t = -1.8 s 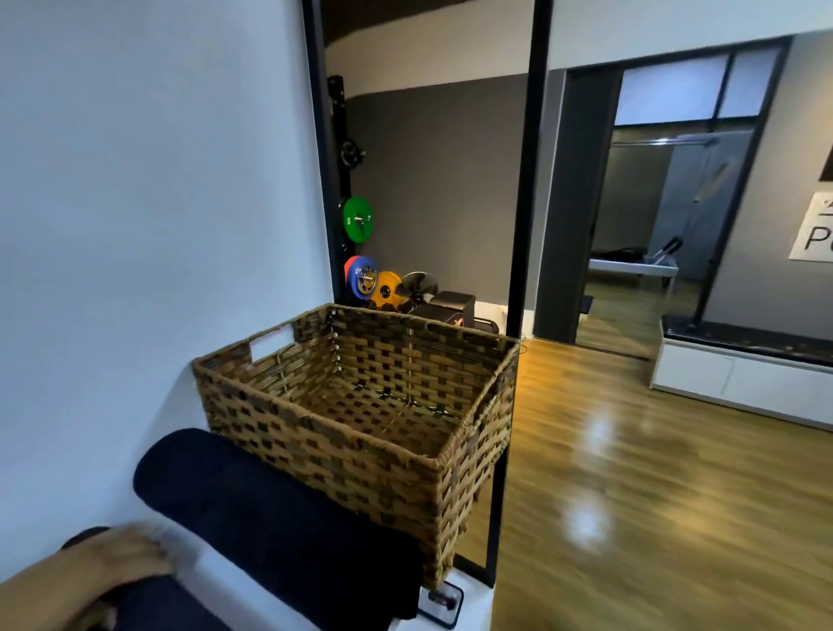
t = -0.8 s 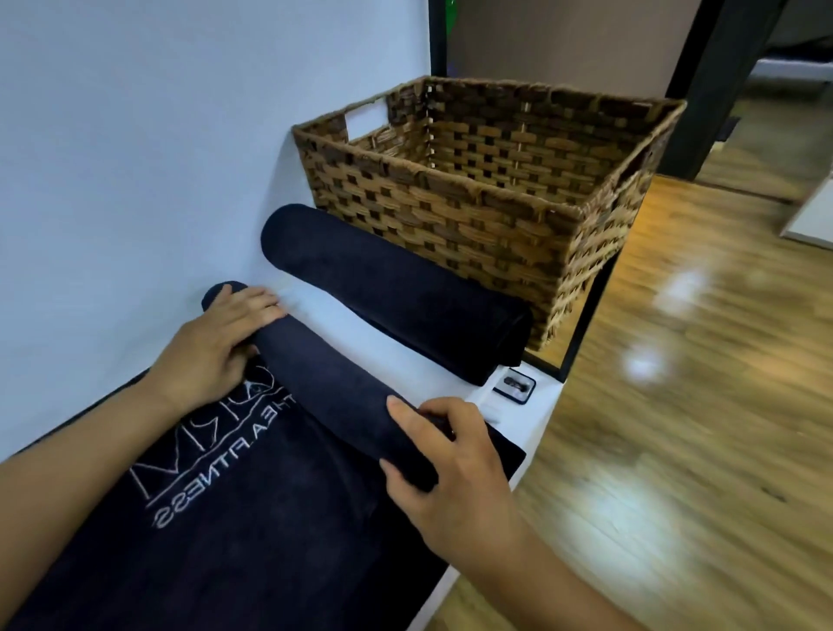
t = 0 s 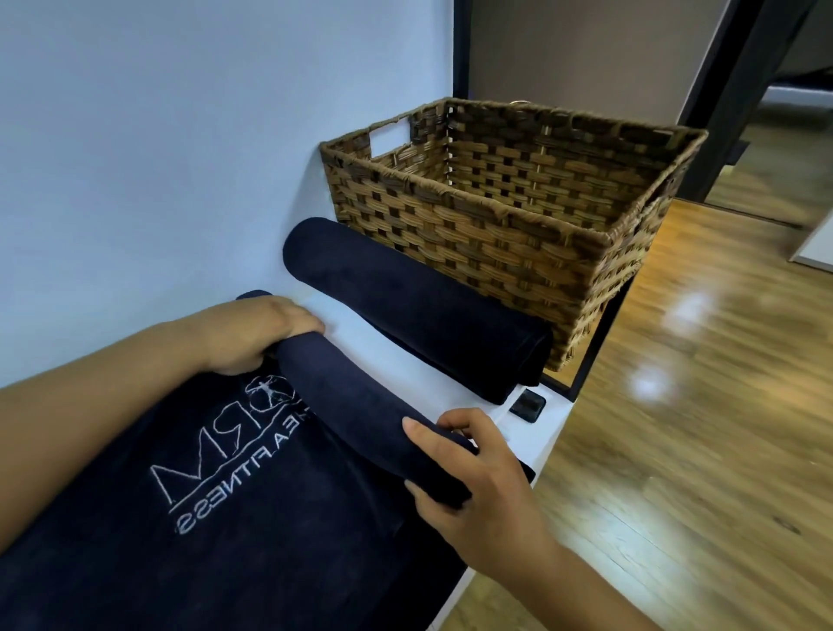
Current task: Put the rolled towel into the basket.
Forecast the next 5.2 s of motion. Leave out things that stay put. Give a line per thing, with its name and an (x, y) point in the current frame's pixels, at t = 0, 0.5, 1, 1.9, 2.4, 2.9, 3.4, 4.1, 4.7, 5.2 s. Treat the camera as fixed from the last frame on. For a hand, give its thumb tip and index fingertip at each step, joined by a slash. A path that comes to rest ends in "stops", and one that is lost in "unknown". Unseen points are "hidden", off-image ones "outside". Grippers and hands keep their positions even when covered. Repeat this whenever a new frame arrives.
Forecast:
navy towel with white logo: (319, 442) (294, 462) (294, 470) (285, 459) (295, 459) (328, 425) (279, 461) (291, 467) (285, 446) (283, 453)
left hand: (267, 346)/(321, 341) (224, 376)/(284, 317) (260, 365)/(293, 341) (226, 401)/(274, 351) (267, 373)/(328, 320) (302, 356)/(344, 331) (264, 399)/(279, 352) (258, 398)/(322, 357) (251, 424)/(255, 351) (217, 403)/(265, 333)
right hand: (413, 480)/(406, 415) (394, 532)/(353, 499) (363, 502)/(383, 412) (370, 501)/(355, 474) (364, 510)/(376, 410) (401, 458)/(409, 375) (339, 537)/(348, 459) (319, 502)/(356, 393) (350, 528)/(330, 451) (313, 527)/(330, 389)

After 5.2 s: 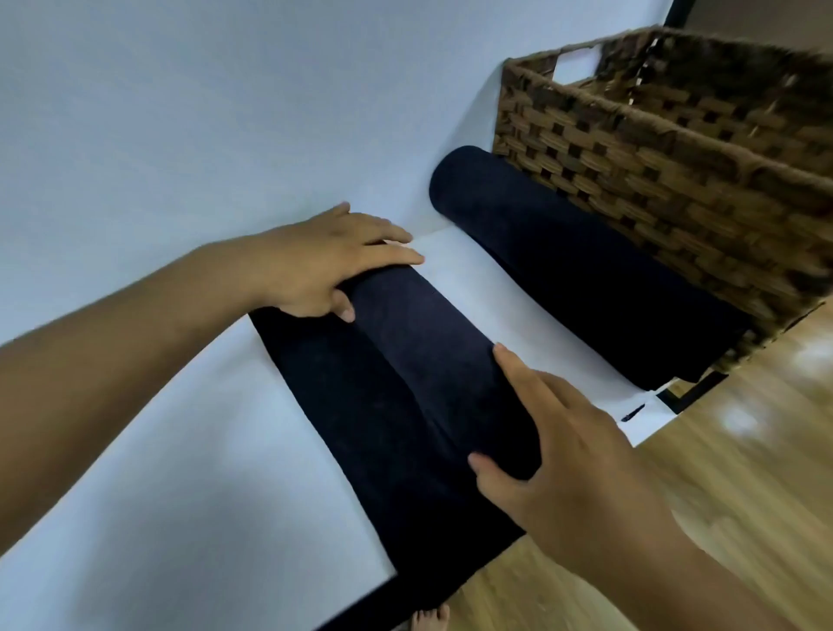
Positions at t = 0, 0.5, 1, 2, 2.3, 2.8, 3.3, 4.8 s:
navy towel with white logo: (423, 371) (460, 325) (489, 333) (583, 222) (615, 232) (591, 236) (578, 224) hidden
left hand: (357, 308)/(414, 252) (403, 307)/(419, 252) (419, 289)/(489, 249) (472, 178)/(519, 107) (507, 153)/(547, 101) (500, 153)/(517, 113) (510, 172)/(534, 111) unknown
right hand: (461, 447)/(504, 319) (528, 428)/(513, 364) (554, 447)/(561, 356) (658, 278)/(760, 168) (661, 274)/(766, 186) (682, 299)/(716, 228) (667, 293)/(702, 237) unknown

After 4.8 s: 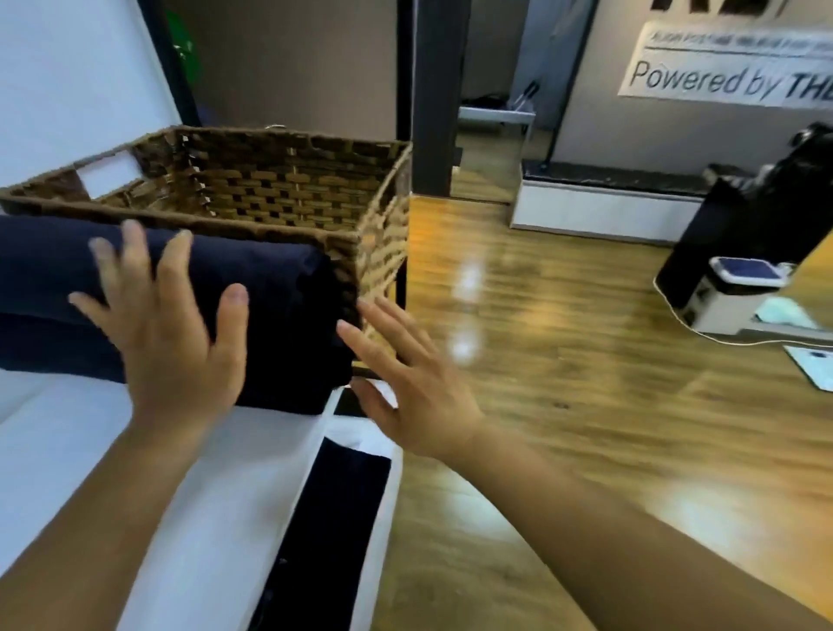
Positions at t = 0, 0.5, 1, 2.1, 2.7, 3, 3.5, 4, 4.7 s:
navy towel with white logo: hidden hidden hidden (139, 263) (206, 274) stops
navy towel with white logo: (323, 546) (323, 546) (323, 546) (323, 546) (323, 546) (323, 546) outside outside outside

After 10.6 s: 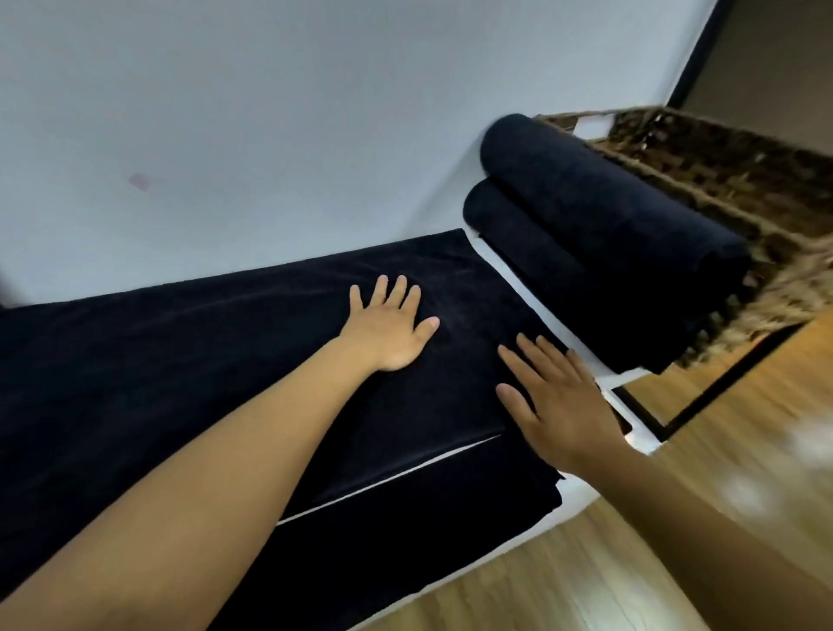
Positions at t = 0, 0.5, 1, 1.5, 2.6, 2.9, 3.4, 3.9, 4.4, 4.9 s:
navy towel with white logo: (267, 384) (330, 362) (385, 374) (375, 379) (376, 376) (375, 362) (372, 351) (388, 344) (372, 352) (383, 347)
left hand: (434, 317)/(415, 285) (463, 307)/(468, 277) (463, 273)/(459, 273) (483, 250)/(444, 245) (433, 236)/(445, 230) (431, 239)/(446, 241) (439, 246)/(463, 255) (439, 239)/(451, 246) (426, 251)/(449, 249) (446, 234)/(446, 236)
right hand: (508, 384)/(502, 344) (601, 387)/(611, 373) (579, 380)/(594, 372) (531, 425)/(514, 408) (547, 415)/(518, 405) (540, 386)/(537, 384) (534, 392)/(549, 383) (546, 392)/(548, 380) (541, 397)/(547, 383) (554, 391)/(559, 369)

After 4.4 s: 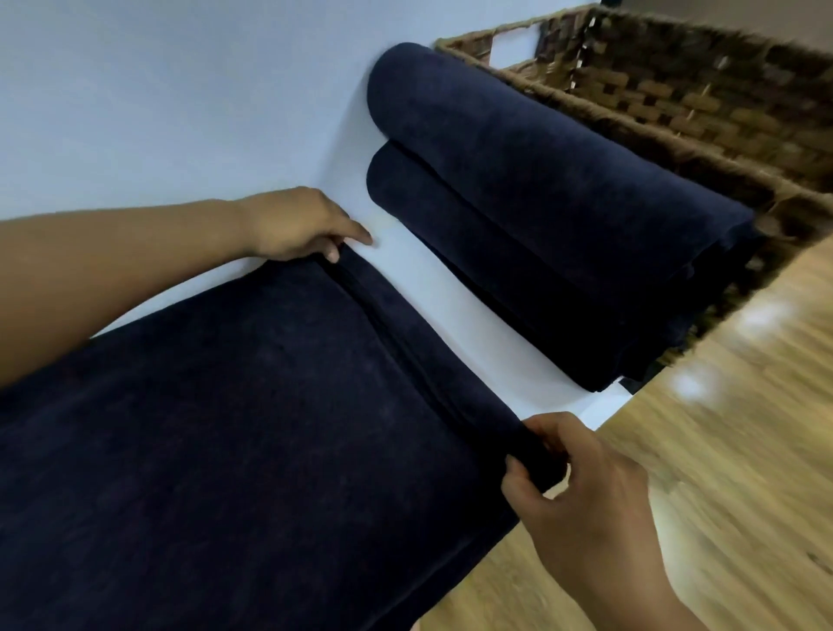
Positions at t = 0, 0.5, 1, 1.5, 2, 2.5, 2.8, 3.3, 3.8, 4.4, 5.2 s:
navy towel with white logo: (267, 436) (282, 425) (260, 454) (252, 463) (272, 447) (230, 485) (234, 492) (253, 466) (202, 498) (230, 468) (156, 522)
left hand: (330, 257)/(361, 247) (348, 233)/(351, 233) (310, 262)/(325, 251) (330, 265)/(348, 262) (334, 247)/(361, 242) (296, 274)/(312, 272) (322, 271)/(332, 250) (343, 259)/(379, 256) (289, 294)/(303, 279) (331, 287)/(384, 295) (301, 308)/(347, 262)
right hand: (501, 466)/(506, 451) (516, 446)/(519, 412) (505, 469)/(482, 473) (486, 439)/(505, 379) (499, 419)/(520, 411) (430, 480)/(465, 502) (450, 439)/(481, 411) (461, 418)/(484, 400) (399, 491)/(421, 433) (413, 417)/(437, 371) (378, 480)/(372, 429)

